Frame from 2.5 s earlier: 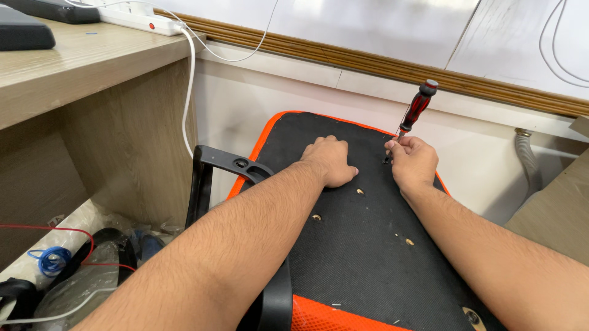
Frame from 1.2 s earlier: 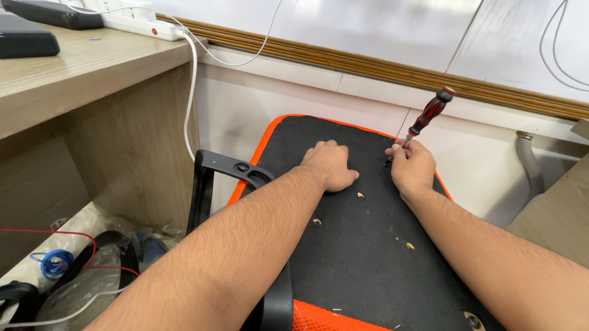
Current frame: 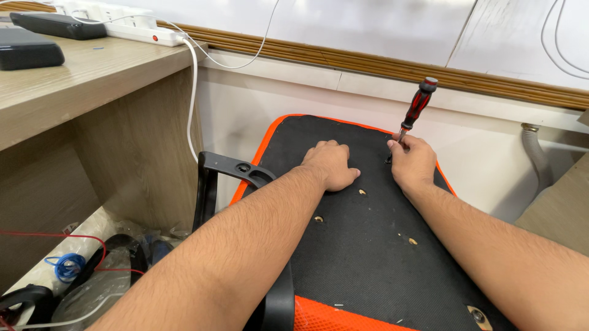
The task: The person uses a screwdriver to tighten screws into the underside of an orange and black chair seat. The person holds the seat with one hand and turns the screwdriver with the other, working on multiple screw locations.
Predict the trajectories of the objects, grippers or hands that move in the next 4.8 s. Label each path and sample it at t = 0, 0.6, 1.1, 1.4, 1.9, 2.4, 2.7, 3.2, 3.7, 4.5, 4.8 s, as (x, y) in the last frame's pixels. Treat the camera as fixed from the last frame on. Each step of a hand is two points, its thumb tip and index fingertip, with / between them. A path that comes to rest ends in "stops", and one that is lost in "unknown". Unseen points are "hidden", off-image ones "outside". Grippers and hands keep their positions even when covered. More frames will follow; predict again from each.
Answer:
red and black screwdriver: (410, 118) (412, 118) (408, 118) (413, 119) (413, 119) (415, 118) (414, 117) (419, 119) (426, 125) (408, 134) (409, 125)

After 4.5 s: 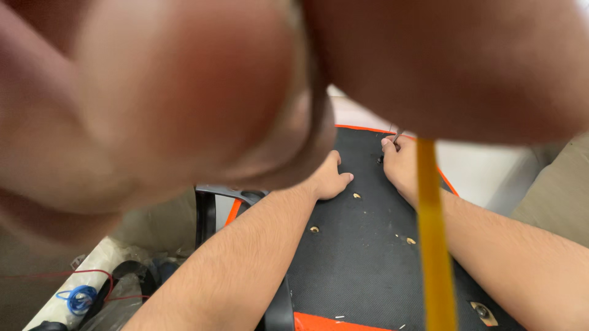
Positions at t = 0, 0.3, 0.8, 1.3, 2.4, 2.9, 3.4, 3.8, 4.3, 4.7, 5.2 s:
red and black screwdriver: (399, 133) (398, 124) (397, 109) (397, 95) (402, 115) (402, 114) (406, 116) (410, 119) (382, 121) (400, 115) (411, 125)
right hand: (387, 143)/(389, 145) (387, 144)/(388, 145) (386, 137)/(386, 138) (387, 138)/(386, 138) (386, 144)/(386, 147) (387, 144)/(385, 144) (388, 145)/(387, 143) (389, 147)/(388, 145) (377, 150)/(382, 148) (386, 147)/(384, 142) (388, 143)/(385, 146)

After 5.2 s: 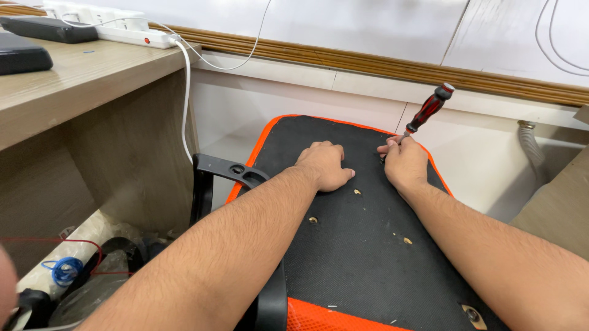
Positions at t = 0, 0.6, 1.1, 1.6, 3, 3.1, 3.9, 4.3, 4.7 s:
red and black screwdriver: (417, 122) (423, 124) (421, 123) (414, 117) (410, 114) (408, 113) (412, 117) stops

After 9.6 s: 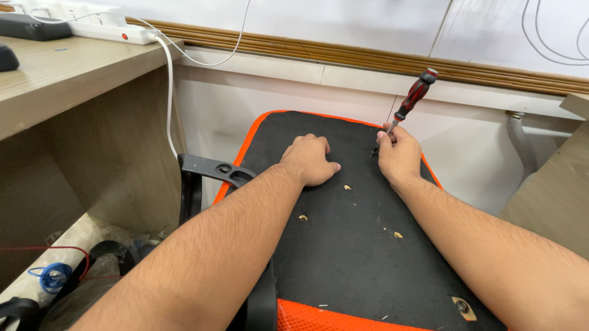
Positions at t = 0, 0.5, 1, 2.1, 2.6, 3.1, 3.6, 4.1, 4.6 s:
red and black screwdriver: (404, 110) (398, 108) (400, 111) (401, 110) (396, 110) stops

